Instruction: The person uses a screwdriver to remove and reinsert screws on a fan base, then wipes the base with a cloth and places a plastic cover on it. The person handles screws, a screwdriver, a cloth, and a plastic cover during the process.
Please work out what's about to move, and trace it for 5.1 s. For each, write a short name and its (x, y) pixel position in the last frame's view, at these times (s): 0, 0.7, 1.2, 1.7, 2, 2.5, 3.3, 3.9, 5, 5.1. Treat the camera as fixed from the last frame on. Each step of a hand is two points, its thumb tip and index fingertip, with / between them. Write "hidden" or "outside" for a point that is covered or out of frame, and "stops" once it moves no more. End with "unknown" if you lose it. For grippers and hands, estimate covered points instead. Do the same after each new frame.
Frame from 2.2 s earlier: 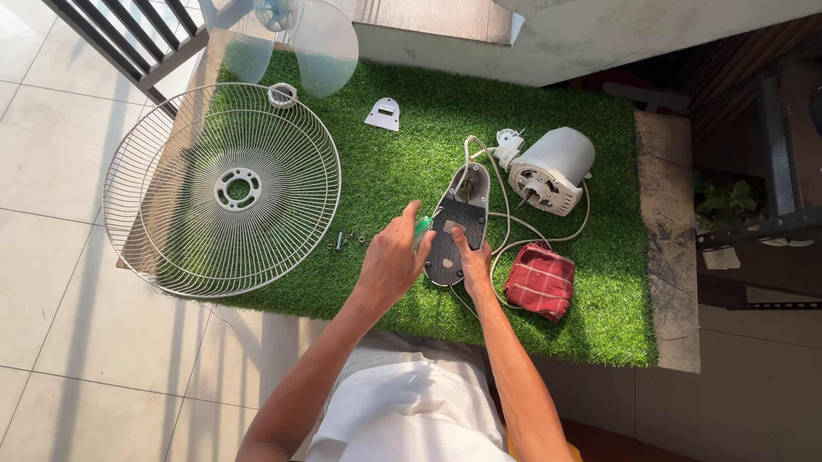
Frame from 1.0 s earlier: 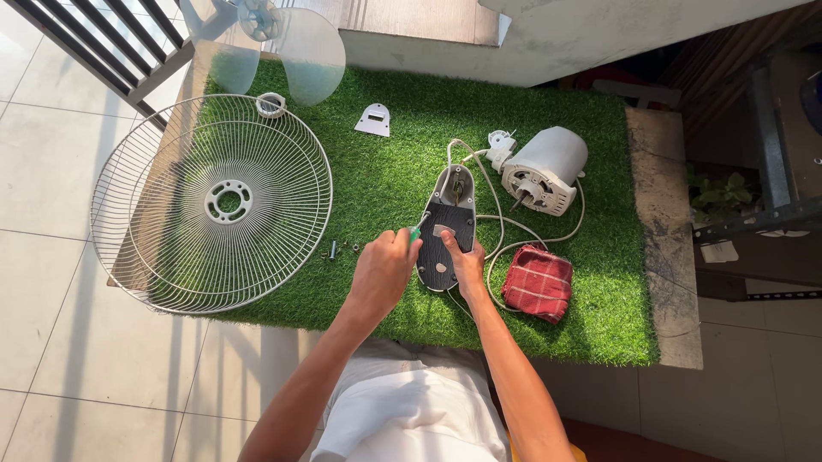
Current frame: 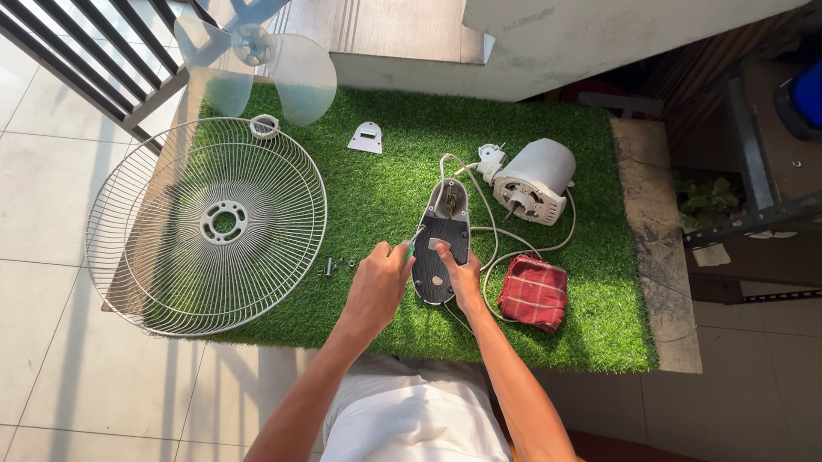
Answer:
green-handled screwdriver: (410, 246) (400, 247) (404, 250) (406, 247) (403, 250) (406, 252) (407, 252) (399, 257) (386, 251) (386, 251)
left hand: (411, 260)/(405, 248) (409, 251)/(393, 263) (403, 263)/(399, 240) (406, 262)/(401, 248) (413, 259)/(399, 235) (410, 266)/(401, 259) (411, 264)/(400, 260) (403, 268)/(395, 249) (394, 259)/(377, 235) (397, 253)/(371, 238)

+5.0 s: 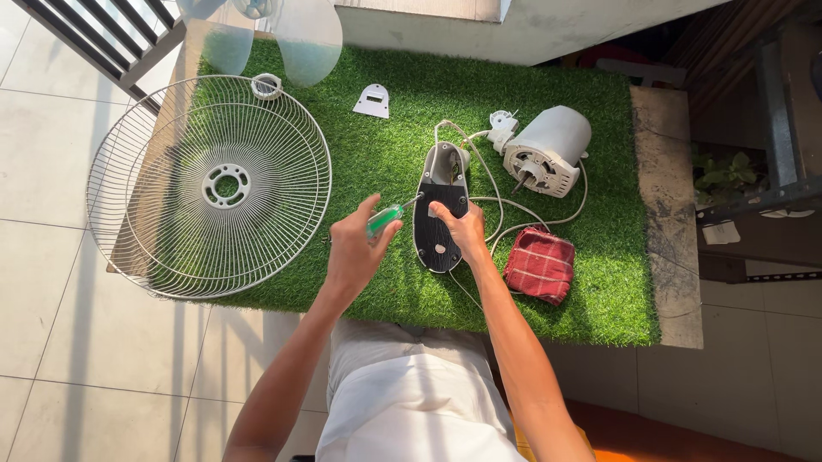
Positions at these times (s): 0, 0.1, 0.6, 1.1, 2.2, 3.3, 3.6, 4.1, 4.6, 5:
green-handled screwdriver: (390, 214) (390, 215) (399, 209) (392, 213) (394, 209) (403, 219) (389, 217) (395, 209) (413, 210) (402, 210)
left hand: (399, 222)/(381, 198) (401, 216)/(374, 201) (406, 214)/(386, 226) (407, 216)/(397, 211) (400, 215)/(392, 195) (408, 228)/(394, 233) (389, 224)/(388, 206) (406, 211)/(382, 226) (403, 232)/(403, 230) (397, 221)/(386, 226)

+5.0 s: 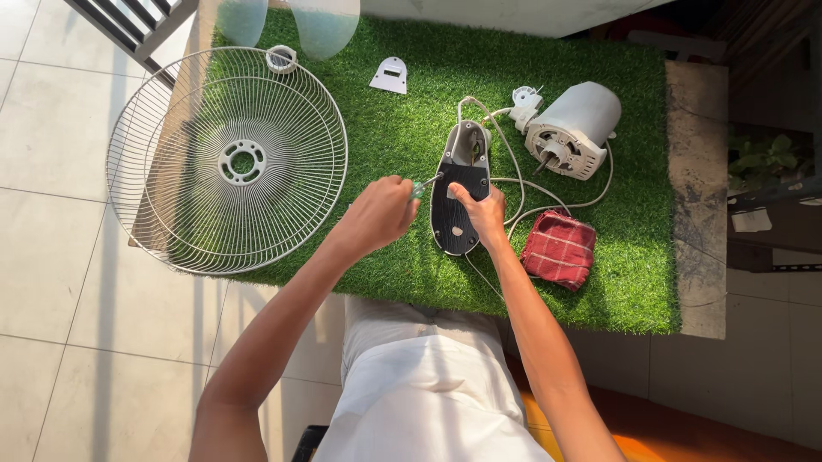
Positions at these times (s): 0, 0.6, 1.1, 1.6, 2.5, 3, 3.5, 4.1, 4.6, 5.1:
green-handled screwdriver: (417, 189) (415, 188) (420, 189) (410, 188) (422, 189) (419, 193) (423, 193) (432, 188) (411, 205) (373, 197)
left hand: (412, 200)/(401, 205) (422, 196)/(407, 206) (429, 202)/(407, 204) (417, 195)/(405, 199) (404, 205)/(406, 199) (402, 208)/(403, 203) (437, 200)/(415, 207) (419, 206)/(416, 209) (419, 209)/(403, 219) (374, 219)/(372, 204)

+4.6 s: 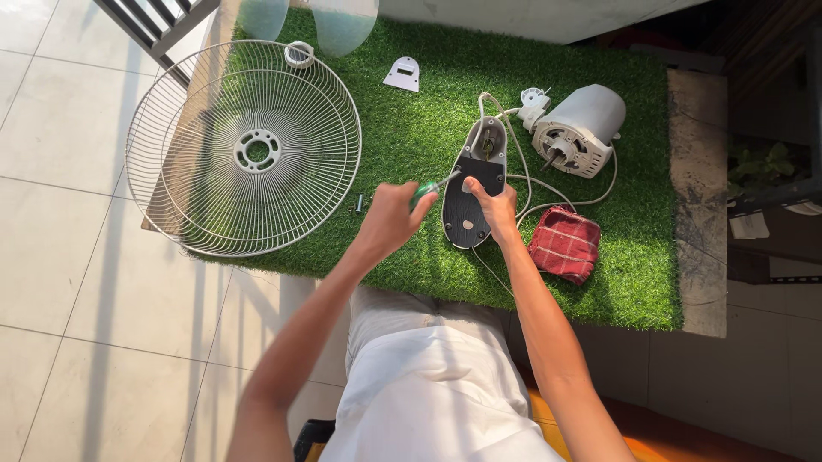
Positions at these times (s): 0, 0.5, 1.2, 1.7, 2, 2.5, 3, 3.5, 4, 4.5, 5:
green-handled screwdriver: (428, 191) (387, 186) (408, 183) (410, 189) stops
fan base with black bottom plate: (474, 184) (473, 184) (477, 174) (471, 169) (473, 159) (481, 153) (474, 165) stops
small white plastic cover: (403, 74) (403, 74) (403, 74) (403, 74) (406, 73) (403, 86) (407, 95) (431, 120) (486, 149) (482, 150) (477, 151)
red checked cloth: (564, 244) (564, 244) (564, 244) (564, 244) (564, 244) (564, 244) (558, 237) (571, 243) (570, 139) (506, 150) (506, 165)
left hand: (434, 196)/(418, 206) (387, 209)/(385, 194) (421, 208)/(406, 196) (413, 122)/(405, 112) (414, 94)/(397, 77) (407, 106)/(385, 82) (396, 107)/(393, 97) (422, 138)/(413, 118) (463, 159)/(481, 136) (480, 188)/(475, 147) (477, 184)/(483, 132)
right hand: (468, 181)/(471, 181) (469, 183)/(475, 185) (490, 173)/(505, 164) (485, 164)/(498, 150) (483, 163)/(497, 146) (494, 158)/(504, 146) (563, 209)/(594, 189) (579, 241)/(584, 236) (556, 159)/(582, 152) (498, 191)/(510, 164) (503, 203)/(507, 177)

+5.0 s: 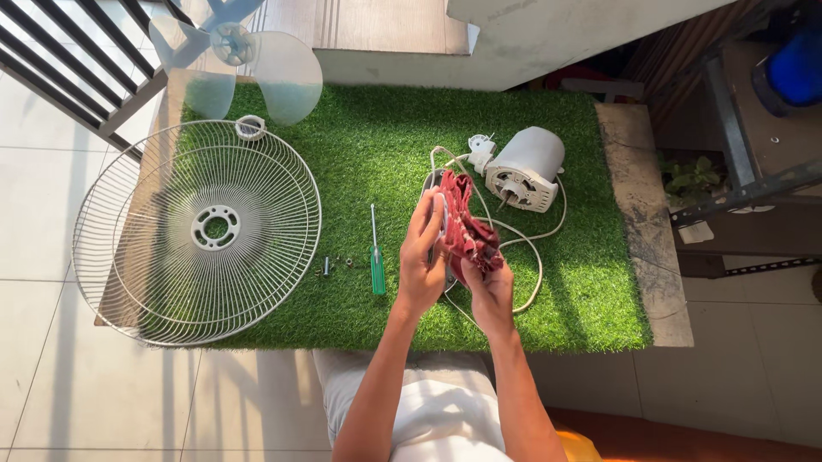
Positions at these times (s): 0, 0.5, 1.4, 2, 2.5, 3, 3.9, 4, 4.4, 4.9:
small white plastic cover: (437, 221) hidden hidden (443, 217) (481, 241) (461, 221) (439, 225) (439, 229) (429, 228) hidden
red checked cloth: (466, 227) (480, 222) (474, 224) (470, 230) (505, 228) (490, 235) (478, 245) (476, 243) (464, 245) (468, 243)
left hand: (443, 244)/(440, 197) (473, 240)/(462, 185) (459, 234)/(458, 192) (438, 233)/(446, 197) (472, 250)/(487, 205) (474, 245)/(455, 189) (459, 247)/(430, 191) (455, 251)/(434, 195) (442, 249)/(426, 194) (449, 250)/(439, 195)
right hand: (469, 260)/(470, 233) (468, 264)/(481, 237) (460, 257)/(475, 230) (456, 264)/(470, 236) (481, 259)/(496, 234) (477, 263)/(485, 244) (468, 269)/(469, 254) (465, 271)/(464, 258) (451, 275)/(450, 260) (454, 272)/(453, 257)

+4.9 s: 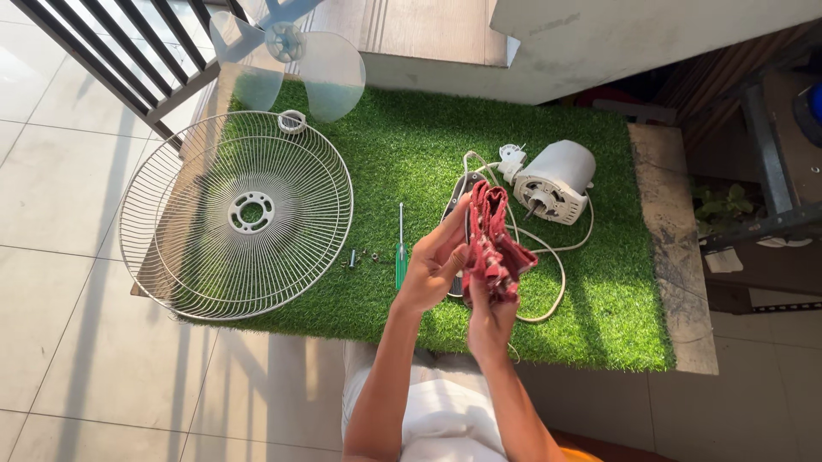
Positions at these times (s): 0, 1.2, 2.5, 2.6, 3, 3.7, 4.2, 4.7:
small white plastic cover: hidden hidden (478, 231) (467, 223) (470, 209) (459, 232) hidden hidden
red checked cloth: (495, 241) (511, 239) (513, 227) (504, 227) (485, 239) (488, 251) (498, 254) (488, 252)
left hand: (475, 248)/(468, 195) (493, 265)/(504, 211) (470, 244)/(472, 210) (454, 234)/(454, 205) (476, 248)/(466, 205) (478, 263)/(456, 213) (479, 278)/(486, 246) (480, 291)/(492, 275)
right hand: (476, 272)/(476, 258) (491, 268)/(503, 248) (498, 247)/(528, 216) (491, 252)/(525, 221) (470, 271)/(486, 241) (483, 282)/(476, 276) (487, 285)/(483, 266) (481, 279)/(484, 254)

